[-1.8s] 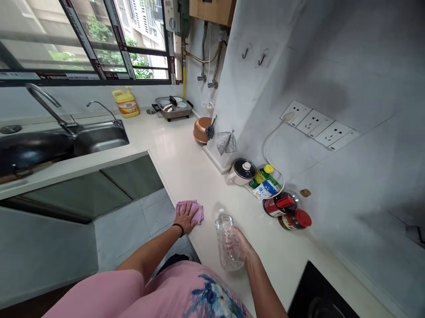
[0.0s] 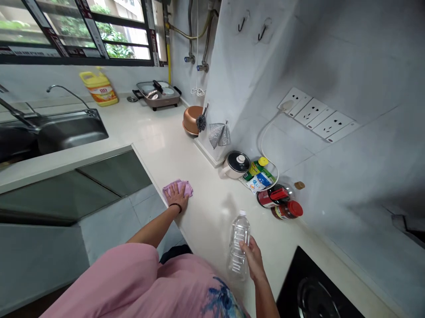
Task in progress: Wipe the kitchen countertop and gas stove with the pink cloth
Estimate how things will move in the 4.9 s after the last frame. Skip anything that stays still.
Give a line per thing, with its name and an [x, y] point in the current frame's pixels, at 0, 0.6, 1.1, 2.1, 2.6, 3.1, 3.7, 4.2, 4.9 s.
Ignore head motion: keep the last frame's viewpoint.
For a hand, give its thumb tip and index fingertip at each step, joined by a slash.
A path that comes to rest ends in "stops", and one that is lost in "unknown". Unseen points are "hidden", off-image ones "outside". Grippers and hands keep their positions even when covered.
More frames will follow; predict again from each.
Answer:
pink cloth: [178, 190] [250, 242] [207, 206] [246, 206] [264, 266] [255, 233] [194, 180] [235, 204] [214, 185]
clear plastic water bottle: [239, 246] [284, 301] [297, 275] [302, 252] stops
left hand: [188, 194]/[184, 185] [251, 260]/[258, 251] [211, 219]/[214, 208] [251, 218]/[253, 208] [266, 288]/[275, 278] [256, 249]/[262, 239] [203, 186]/[200, 178] [239, 226]/[241, 218] [217, 194]/[219, 186]
right hand: [242, 242]/[242, 234] [281, 303]/[294, 303] [288, 275]/[304, 282] [276, 296]/[290, 295] unknown

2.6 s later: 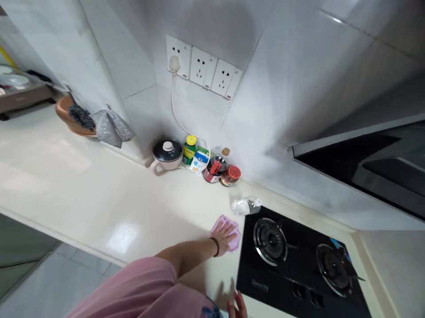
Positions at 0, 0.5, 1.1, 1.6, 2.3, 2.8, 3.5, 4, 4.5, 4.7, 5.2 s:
pink cloth: [226, 232] [210, 211] [120, 194] [182, 195] [150, 187] [138, 184] [200, 251] [225, 229] [227, 237] [223, 270] [212, 268]
left hand: [231, 249]/[237, 236] [214, 225]/[218, 212] [135, 196]/[129, 187] [193, 213]/[193, 204] [157, 195]/[159, 185] [147, 192]/[145, 183] [195, 246]/[205, 232] [139, 226]/[142, 214] [121, 235]/[117, 222] [120, 235]/[118, 221] [116, 229]/[116, 216]

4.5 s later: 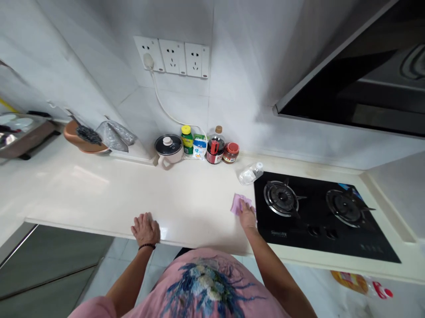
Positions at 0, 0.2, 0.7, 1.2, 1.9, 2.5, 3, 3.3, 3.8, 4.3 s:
pink cloth: [242, 205] [244, 230] [234, 232] [229, 183] [223, 190] [217, 233] [215, 188] [214, 175] [206, 220] [205, 206]
right hand: [243, 215]/[241, 207] [244, 240]/[240, 229] [227, 241]/[230, 228] [224, 189]/[226, 181] [218, 196]/[221, 187] [209, 245]/[209, 232] [209, 195]/[212, 186] [209, 181]/[213, 173] [201, 229]/[202, 217] [201, 215]/[202, 204]

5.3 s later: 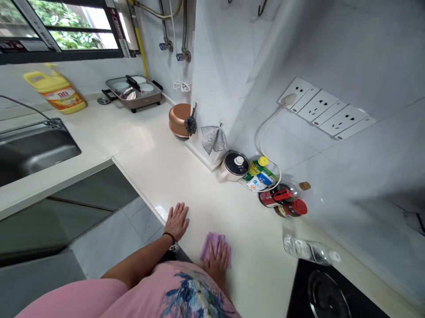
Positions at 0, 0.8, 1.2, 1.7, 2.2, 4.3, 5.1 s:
pink cloth: [216, 248] [234, 199] [218, 207] [210, 243] [267, 307] [225, 262] [179, 213]
left hand: [186, 220]/[188, 208] [186, 220]/[187, 208] [186, 220]/[188, 208] [185, 220]/[187, 208] [185, 219]/[186, 208] [180, 219]/[184, 207] [124, 223]/[121, 211]
right hand: [206, 257]/[211, 243] [226, 202]/[232, 195] [211, 214]/[215, 204] [201, 256]/[204, 239] [254, 306]/[264, 297] [212, 273]/[216, 257] [171, 225]/[171, 212]

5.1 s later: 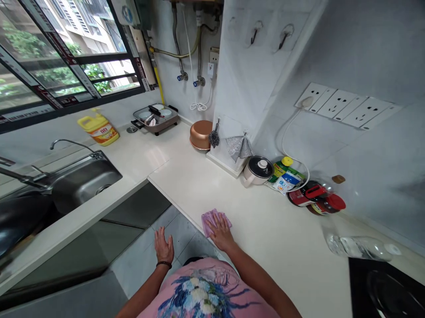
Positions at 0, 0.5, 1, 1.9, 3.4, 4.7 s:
pink cloth: [215, 222] [264, 254] [246, 243] [224, 197] [204, 199] [189, 193]
left hand: [168, 235]/[163, 225] [183, 227]/[178, 218] [185, 207]/[184, 198] [162, 193]/[163, 185] [177, 188]/[181, 181] [176, 190]/[180, 180]
right hand: [210, 234]/[207, 221] [259, 265]/[255, 250] [233, 251]/[234, 239] [217, 200]/[222, 193] [196, 205]/[200, 196] [182, 202]/[183, 192]

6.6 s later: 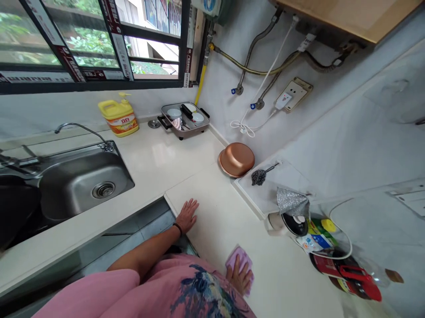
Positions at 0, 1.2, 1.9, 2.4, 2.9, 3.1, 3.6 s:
pink cloth: hidden [177, 186] [214, 210] [193, 169] [230, 215] [225, 208] [223, 184]
left hand: [194, 217]/[199, 204] [181, 191]/[178, 182] [212, 219]/[218, 207] [194, 175]/[194, 167] [228, 224]/[234, 213] [222, 217]/[229, 208] [222, 190]/[226, 181]

